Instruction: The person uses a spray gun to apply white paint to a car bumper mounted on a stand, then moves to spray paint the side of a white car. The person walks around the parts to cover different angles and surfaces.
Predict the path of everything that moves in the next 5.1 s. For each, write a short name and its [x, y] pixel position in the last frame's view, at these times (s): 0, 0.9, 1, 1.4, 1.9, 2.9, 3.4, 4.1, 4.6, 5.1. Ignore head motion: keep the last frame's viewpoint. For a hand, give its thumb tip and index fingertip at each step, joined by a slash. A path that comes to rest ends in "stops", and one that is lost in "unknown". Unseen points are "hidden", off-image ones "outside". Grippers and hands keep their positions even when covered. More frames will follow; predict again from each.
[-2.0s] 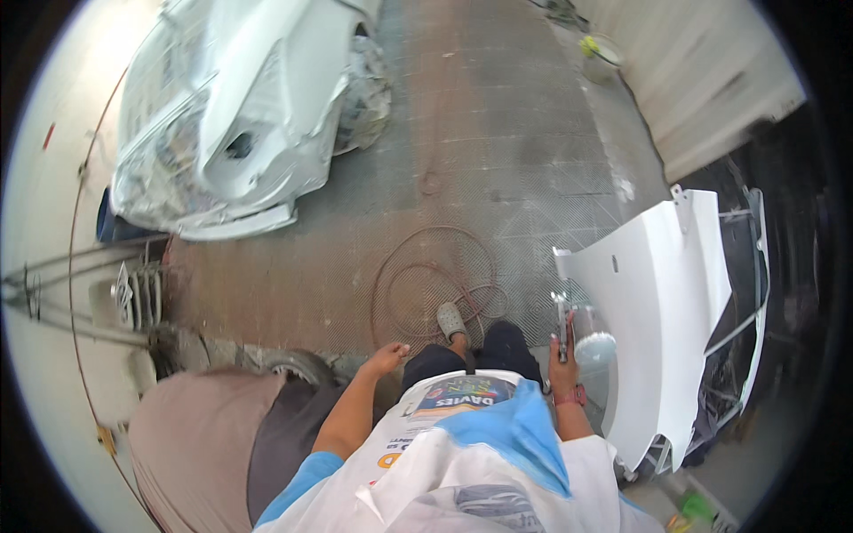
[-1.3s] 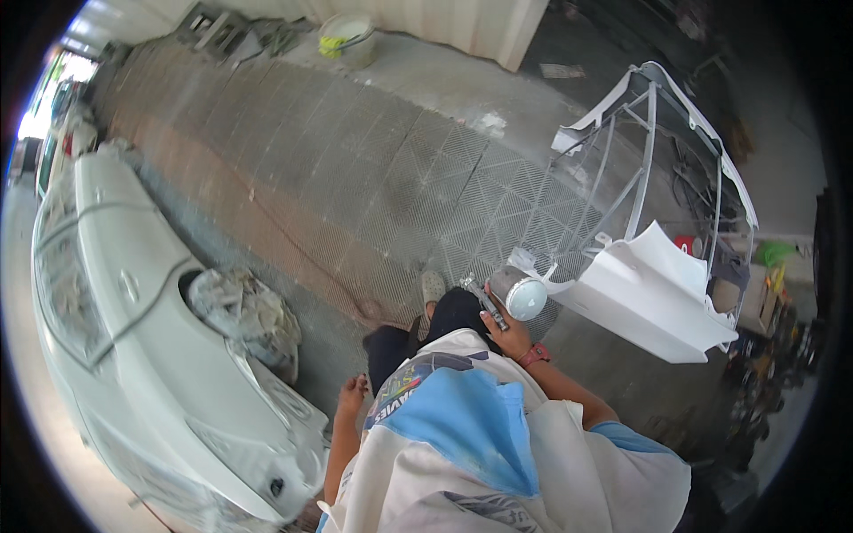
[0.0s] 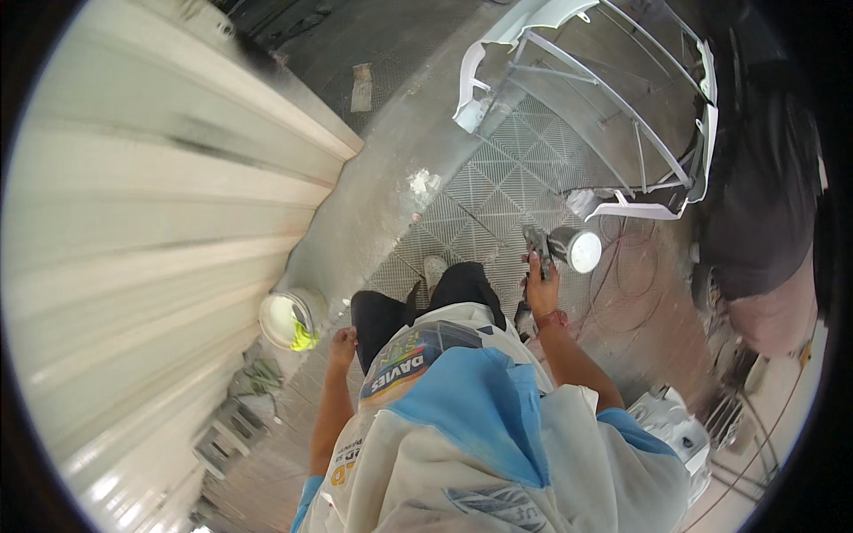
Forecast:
paint spray gun with metal cup: [560, 248] [463, 133] [465, 127] [474, 113] [510, 191] [491, 241] [485, 220] [372, 56] [320, 25] outside
red air hose: [606, 273] [504, 207] [512, 200] [510, 168] [435, 152] [589, 236] [588, 260] [436, 40] [396, 43] outside
left hand: [354, 327]/[357, 333] [298, 249]/[298, 255] [295, 260]/[295, 267] [314, 240]/[314, 244] [335, 159]/[335, 159] [375, 77]/[369, 80] [398, 43]/[391, 47] outside outside outside
right hand: [532, 255]/[529, 253] [442, 136]/[451, 137] [444, 131]/[454, 132] [444, 110]/[461, 103] [462, 164]/[505, 163] [470, 218]/[487, 231] [478, 189]/[479, 204] [395, 43]/[389, 70] [334, 13]/[332, 32] outside

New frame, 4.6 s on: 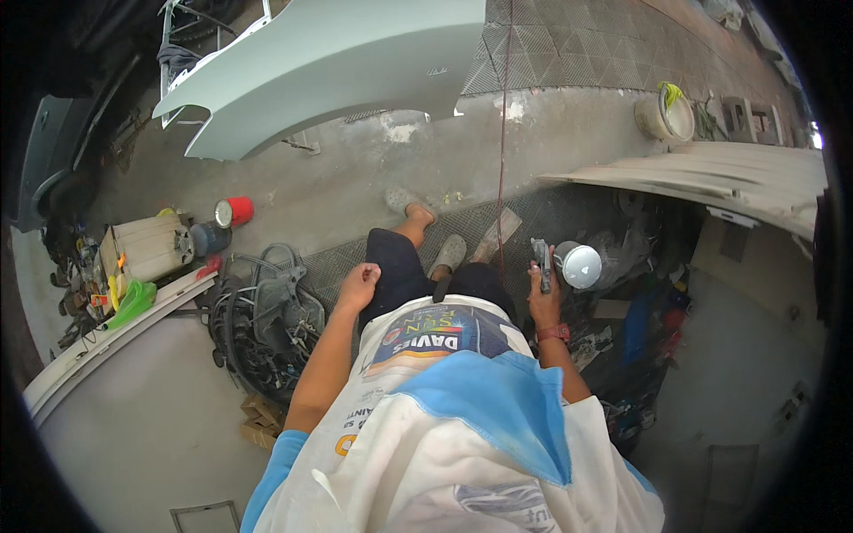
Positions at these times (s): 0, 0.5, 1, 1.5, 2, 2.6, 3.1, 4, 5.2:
paint spray gun with metal cup: [560, 261] [638, 108] outside outside outside [166, 63] [140, 113] [618, 42] [487, 88]
red air hose: [503, 173] [483, 229] [504, 281] [484, 346] [467, 314] [403, 303] [377, 309] [432, 309] [395, 324]
left hand: [376, 270]/[372, 268] [485, 326]/[507, 293] [473, 316]/[480, 291] [445, 368]/[451, 362] [433, 329]/[432, 318] [381, 318]/[385, 306] [359, 326]/[362, 316] [399, 318]/[396, 310] [368, 332]/[362, 329]
right hand: [536, 267]/[550, 247] [616, 118]/[561, 123] unknown

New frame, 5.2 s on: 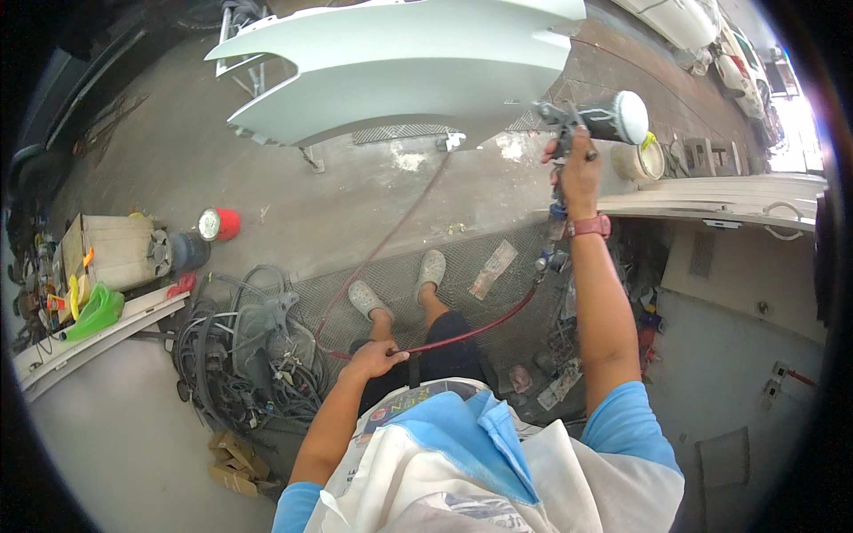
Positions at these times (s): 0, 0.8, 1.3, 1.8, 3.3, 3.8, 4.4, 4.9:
paint spray gun with metal cup: [593, 123] [385, 154] [412, 160] [591, 171] [511, 201] [513, 191] [497, 189] [508, 189]
red air hose: [433, 345] [366, 368] [388, 362] [409, 331] [386, 347] [401, 345] [400, 337] [380, 309]
left hand: [407, 355]/[393, 354] [347, 379]/[338, 379] [364, 374]/[357, 374] [386, 346]/[379, 345] [367, 362]/[361, 358] [389, 366]/[379, 356] [391, 360]/[380, 344] [375, 347]/[363, 335]
right hand: [580, 128]/[554, 138] [358, 185]/[359, 162] [389, 189]/[388, 167] [583, 166]/[563, 169] [495, 207]/[481, 210] [497, 195]/[488, 197] [487, 191]/[476, 192] [496, 185]/[487, 183]

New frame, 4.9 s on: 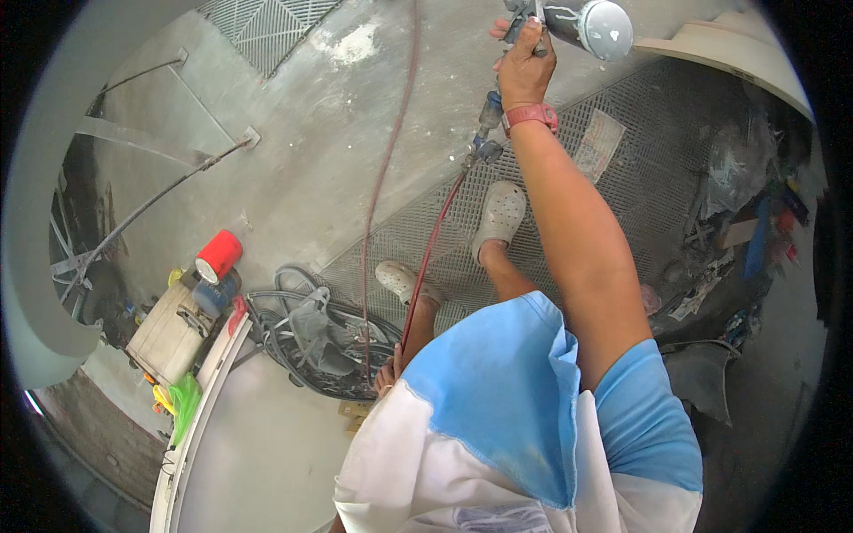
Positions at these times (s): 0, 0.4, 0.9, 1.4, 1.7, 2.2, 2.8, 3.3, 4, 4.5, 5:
paint spray gun with metal cup: [562, 21] [426, 92] [260, 233] [196, 378] outside hidden [100, 475] hidden hidden hidden hidden
red air hose: [413, 304] [367, 306] [345, 305] [396, 376] [399, 408] [415, 407] [400, 432] [425, 450] [412, 445] [388, 445] [393, 513]
left hand: [413, 373]/[395, 357] [388, 363]/[373, 351] [381, 363]/[369, 353] [380, 395]/[374, 389] [371, 419]/[368, 411] [385, 423]/[382, 412] [370, 442]/[367, 432] [390, 455]/[386, 443] [363, 449]/[356, 438] [352, 452]/[349, 440] [343, 501]/[336, 483]
right hand: [526, 21]/[505, 21] [382, 99]/[403, 64] [235, 272]/[238, 165] [219, 409]/[198, 385] [219, 519]/[246, 442] unknown

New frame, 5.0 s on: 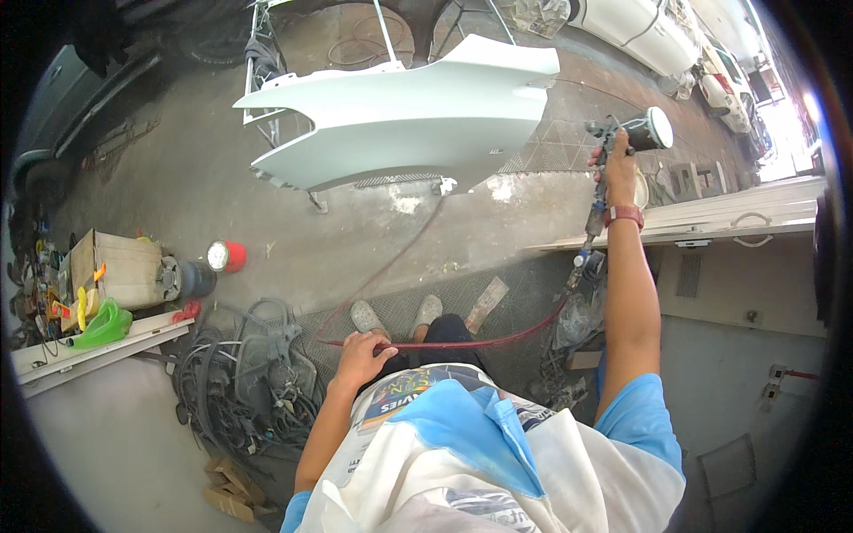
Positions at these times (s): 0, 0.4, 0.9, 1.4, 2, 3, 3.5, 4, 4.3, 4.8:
paint spray gun with metal cup: [629, 133] [635, 75] [418, 15] [201, 95] [329, 167] [282, 236] [306, 266] [436, 299] [504, 331] [499, 288]
red air hose: [433, 345] [426, 325] [366, 348] [311, 342] [266, 322] [271, 341] [235, 336] [284, 349] [321, 367] [392, 361]
left hand: [394, 351]/[386, 347] [397, 343]/[387, 337] [324, 350]/[321, 341] [274, 344]/[272, 341] [232, 346]/[235, 352] [244, 356]/[237, 358] [203, 334]/[195, 331] [258, 347]/[247, 339] [292, 365]/[277, 359] [382, 371]/[372, 361]
right hand: [620, 129]/[599, 146] [615, 64]/[603, 84] [391, 20]/[404, 53] [178, 130]/[204, 130] [290, 168]/[323, 149] [257, 252]/[267, 236] [281, 274]/[281, 269] [408, 295]/[431, 281] [488, 333]/[490, 315] [484, 294]/[485, 285]

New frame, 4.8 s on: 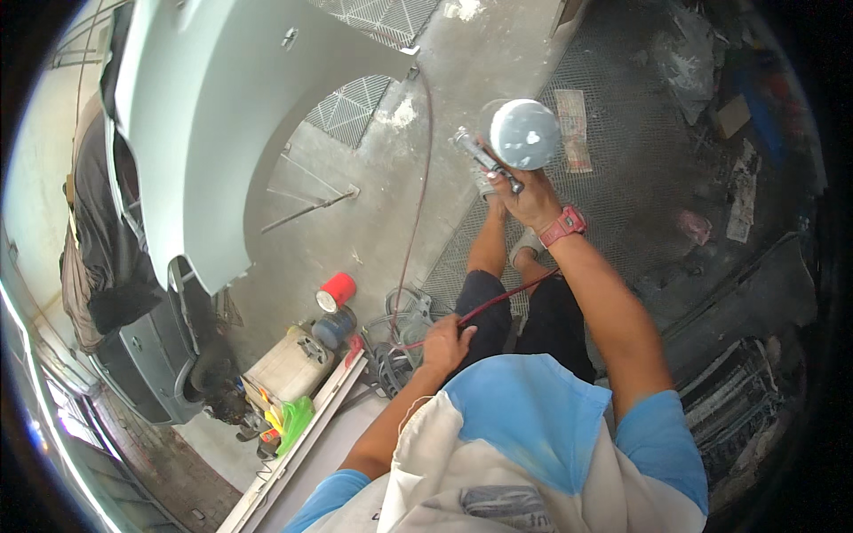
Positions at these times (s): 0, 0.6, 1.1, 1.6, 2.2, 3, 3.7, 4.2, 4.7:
paint spray gun with metal cup: [504, 144] [472, 74] [452, 100] [468, 105] [473, 80] [409, 65] [267, 247] outside [199, 285]
red air hose: [482, 306] [424, 218] [422, 220] [424, 234] [435, 289] [500, 251] [466, 334] [484, 294] [460, 334]
left hand: [474, 329]/[460, 322] [480, 264]/[470, 247] [479, 261]/[469, 246] [484, 266]/[475, 251] [493, 264]/[484, 251] [488, 281]/[482, 277] [450, 358]/[448, 363] [465, 325]/[463, 329] [444, 366]/[448, 373]
right hand: [486, 176]/[484, 156] [463, 87]/[461, 82] [450, 116]/[447, 111] [457, 127]/[457, 112] [456, 111]/[460, 103] [393, 109]/[387, 87] [275, 286]/[275, 265] outside [207, 324]/[221, 298]

